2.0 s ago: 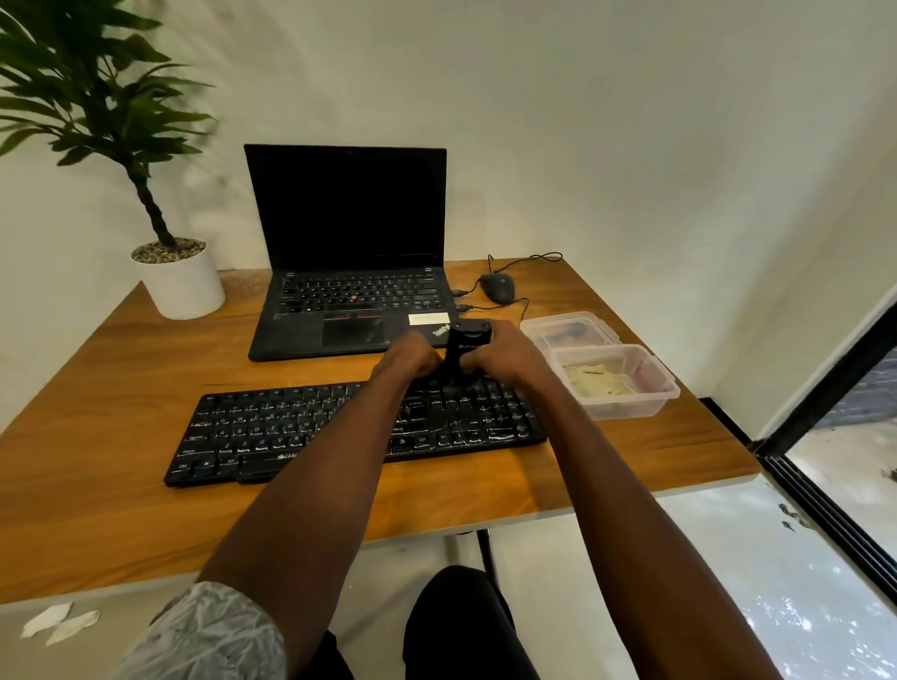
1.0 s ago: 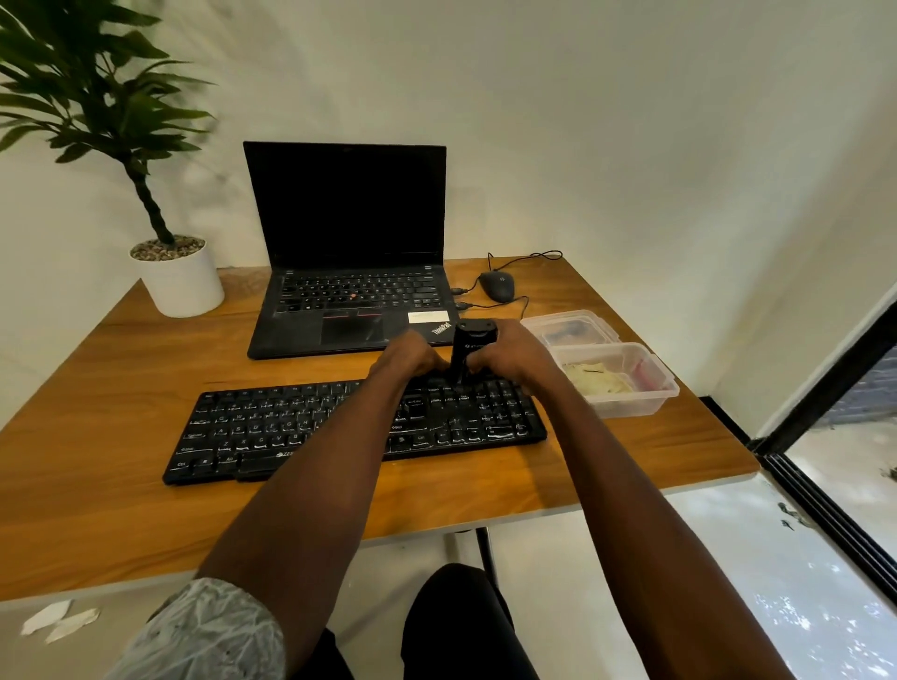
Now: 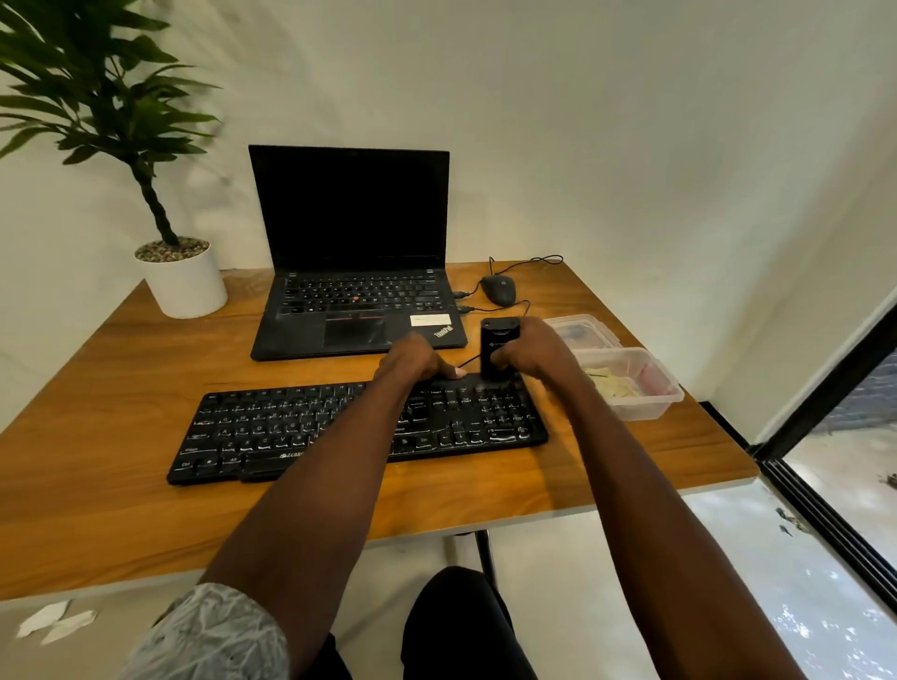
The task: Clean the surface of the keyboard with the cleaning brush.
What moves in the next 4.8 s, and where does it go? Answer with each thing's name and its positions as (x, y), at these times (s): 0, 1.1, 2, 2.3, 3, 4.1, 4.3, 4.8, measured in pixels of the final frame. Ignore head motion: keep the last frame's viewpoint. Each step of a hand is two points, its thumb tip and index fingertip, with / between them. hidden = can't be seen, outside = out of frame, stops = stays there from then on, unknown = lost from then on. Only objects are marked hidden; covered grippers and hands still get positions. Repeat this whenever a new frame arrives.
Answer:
black cleaning brush: (499, 346) (474, 348) (465, 349) (413, 353) (427, 351) (409, 354) (412, 353) (442, 356)
left hand: (463, 375)/(423, 363) (432, 381)/(403, 375) (428, 382)/(396, 371) (397, 368)/(386, 365) (379, 382)/(364, 382) stops
right hand: (494, 364)/(498, 342) (471, 361)/(470, 346) (462, 363)/(465, 347) (415, 369)/(414, 352) (425, 366)/(427, 348) (410, 369)/(413, 356) (409, 367)/(413, 352) (441, 365)/(443, 347)

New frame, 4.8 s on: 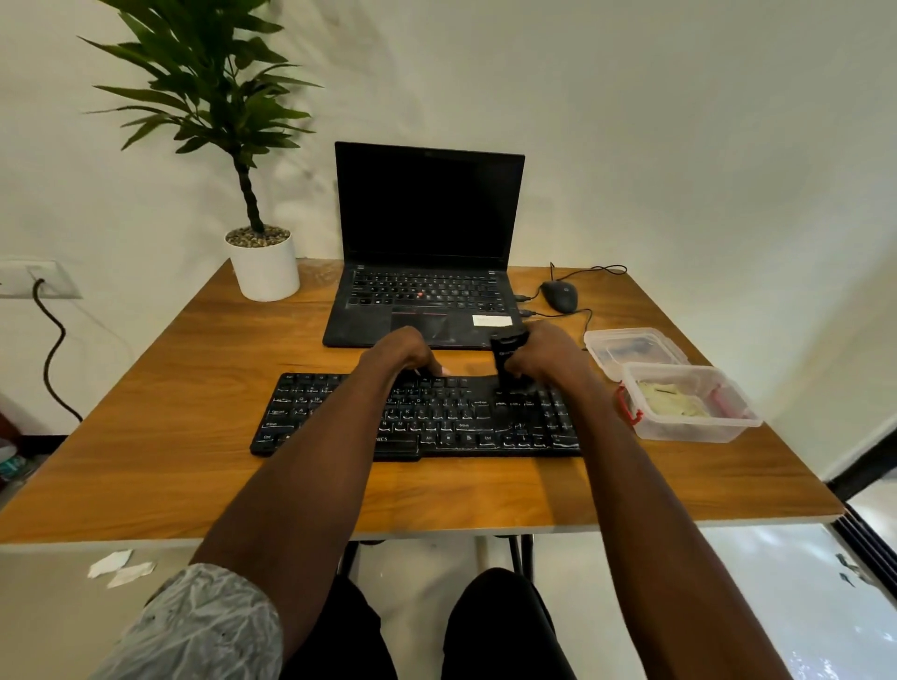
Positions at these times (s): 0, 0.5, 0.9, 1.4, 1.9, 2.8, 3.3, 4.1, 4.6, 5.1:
black cleaning brush: (512, 359) (511, 355) (495, 352) (495, 352) (485, 352) (419, 354) (417, 355) (409, 351) (403, 350) (395, 353)
left hand: (443, 376)/(427, 377) (446, 380)/(424, 374) (446, 378)/(425, 372) (444, 376)/(428, 375) (447, 377)/(420, 368) (393, 367)/(390, 372) (396, 367)/(388, 371) (394, 365)/(387, 372) (395, 364)/(388, 372) (379, 362)/(377, 371)
right hand: (511, 368)/(512, 350) (507, 366)/(513, 351) (492, 362)/(498, 350) (492, 362)/(498, 349) (482, 366)/(487, 348) (416, 371)/(418, 349) (413, 374)/(416, 350) (407, 368)/(413, 350) (403, 366)/(409, 347) (395, 365)/(399, 344)

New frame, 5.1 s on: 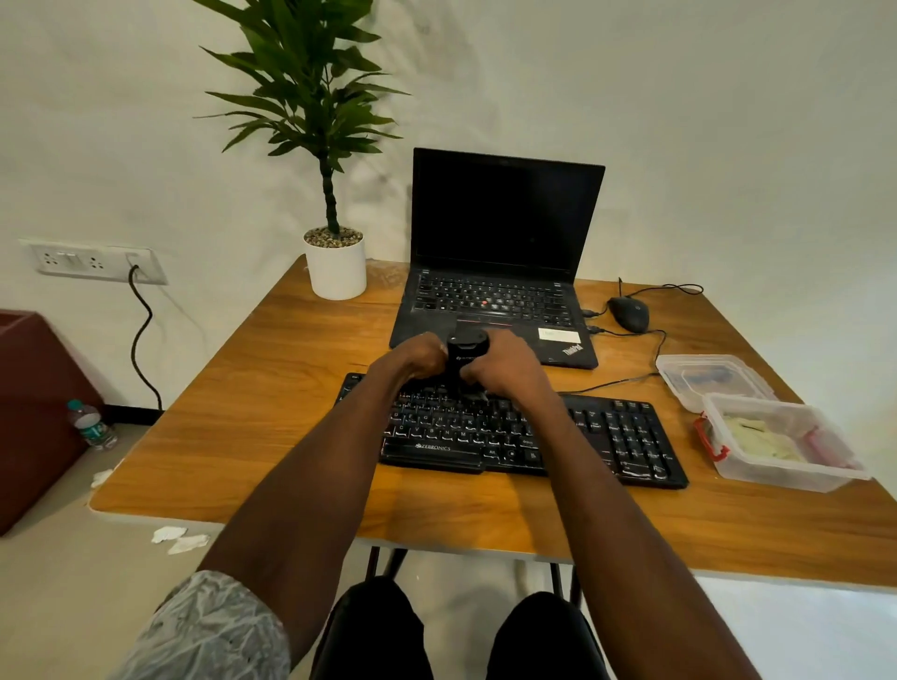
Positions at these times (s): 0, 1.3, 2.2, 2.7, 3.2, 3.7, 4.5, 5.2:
black cleaning brush: (465, 362) (467, 357) (439, 355) (417, 352) (402, 353) (377, 351) (361, 351) (381, 349)
left hand: (444, 368)/(442, 377) (424, 380)/(405, 376) (346, 324)/(370, 356) (330, 321)/(367, 358) (324, 320)/(370, 359) (316, 320)/(368, 359) (325, 319)/(368, 363) (326, 318)/(370, 364)
right hand: (464, 374)/(469, 353) (465, 368)/(474, 356) (433, 368)/(444, 348) (409, 368)/(421, 345) (394, 370)/(405, 346) (370, 368)/(379, 343) (358, 362)/(369, 340) (375, 363)/(382, 340)

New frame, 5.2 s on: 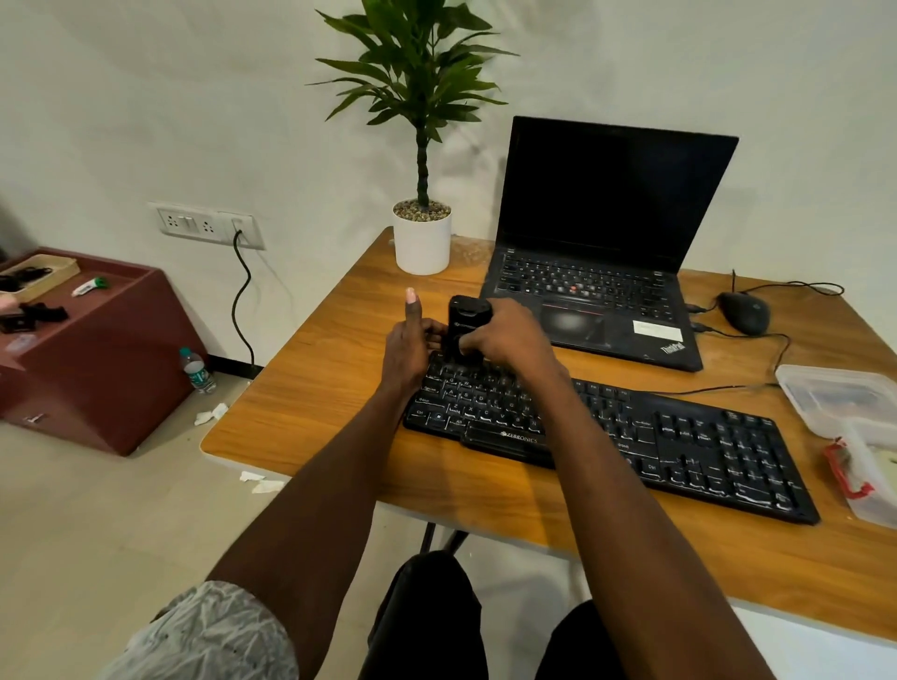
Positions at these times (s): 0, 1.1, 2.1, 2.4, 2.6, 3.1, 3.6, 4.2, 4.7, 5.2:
black cleaning brush: (467, 329) (472, 327) (470, 334) (471, 335) (491, 336) (511, 330) (466, 329) (452, 329) (453, 329) (445, 333)
left hand: (415, 294)/(452, 344) (417, 294)/(455, 343) (418, 294)/(453, 345) (420, 294)/(455, 345) (421, 296)/(455, 343) (444, 309)/(454, 340) (434, 337)/(432, 337) (431, 348)/(426, 367) (427, 349)/(421, 370) (427, 351)/(418, 367)
right hand: (460, 344)/(468, 321) (462, 343)/(476, 321) (462, 348)/(471, 328) (463, 349)/(475, 330) (482, 350)/(493, 331) (497, 338)/(509, 318) (457, 344)/(463, 316) (446, 357)/(454, 330) (441, 353)/(456, 329) (434, 355)/(450, 330)

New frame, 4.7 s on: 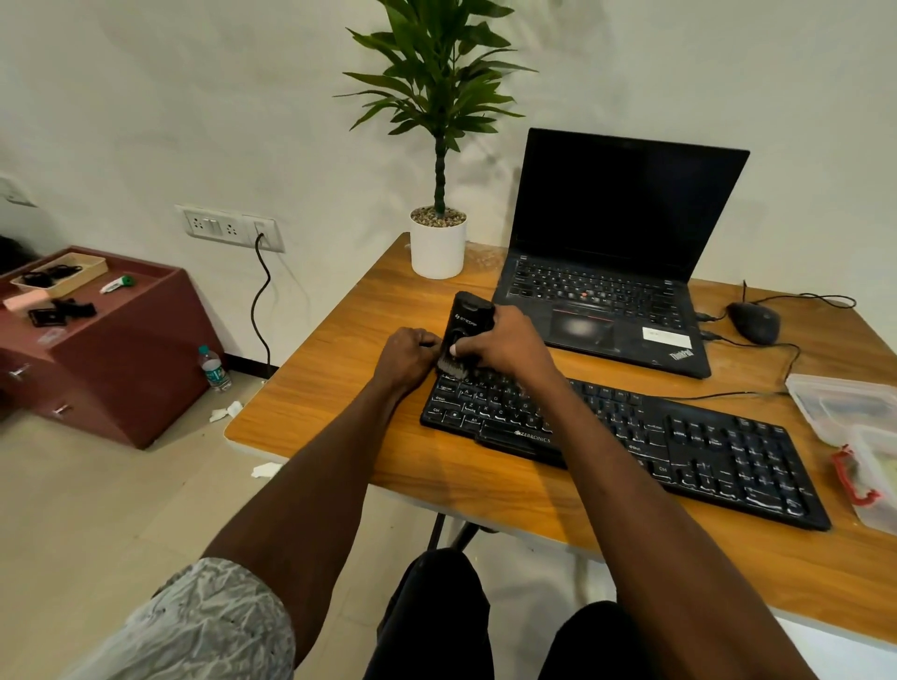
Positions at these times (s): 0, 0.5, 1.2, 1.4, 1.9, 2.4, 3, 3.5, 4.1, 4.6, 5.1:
black cleaning brush: (467, 329) (458, 333) (484, 328) (486, 335) (488, 343) (501, 337) (520, 342) (539, 342) (552, 346) (562, 354) (555, 360)
left hand: (440, 349)/(434, 369) (440, 350)/(431, 365) (451, 346)/(447, 359) (452, 347)/(446, 361) (453, 346)/(449, 361) (449, 345)/(446, 356) (449, 343)/(445, 355) (449, 343)/(447, 357) (450, 343)/(446, 357) (450, 344)/(447, 356) (453, 339)/(456, 346)
right hand: (454, 352)/(469, 329) (448, 353)/(463, 330) (469, 345)/(485, 324) (473, 351)/(487, 330) (476, 363)/(492, 337) (489, 357)/(504, 331) (508, 362)/(526, 336) (523, 355)/(544, 334) (538, 360)/(558, 336) (550, 371)/(569, 350) (547, 381)/(563, 356)

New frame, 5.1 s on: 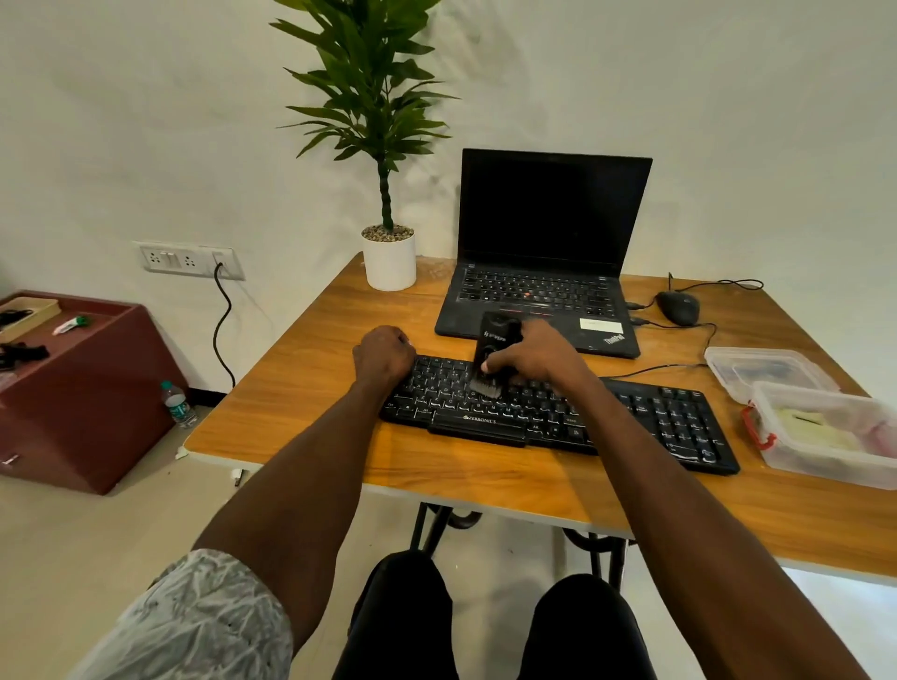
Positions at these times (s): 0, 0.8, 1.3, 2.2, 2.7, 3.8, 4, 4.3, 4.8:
black cleaning brush: (495, 349) (538, 343) (539, 357) (570, 353) (605, 353) (616, 363) (643, 358) (638, 356) (583, 365)
left hand: (405, 341)/(409, 347) (491, 361)/(469, 367) (510, 366)/(491, 365) (541, 363)/(523, 367) (558, 371)/(540, 371) (556, 374)/(543, 377) (558, 375)/(547, 374) (560, 376)/(545, 376) (556, 372)/(538, 370)
right hand: (489, 368)/(503, 345) (525, 355)/(546, 335) (529, 373)/(543, 347) (562, 372)/(576, 350) (589, 369)/(607, 348) (609, 382)/(620, 360) (629, 374)/(647, 351) (623, 374)/(641, 350) (576, 384)/(586, 357)

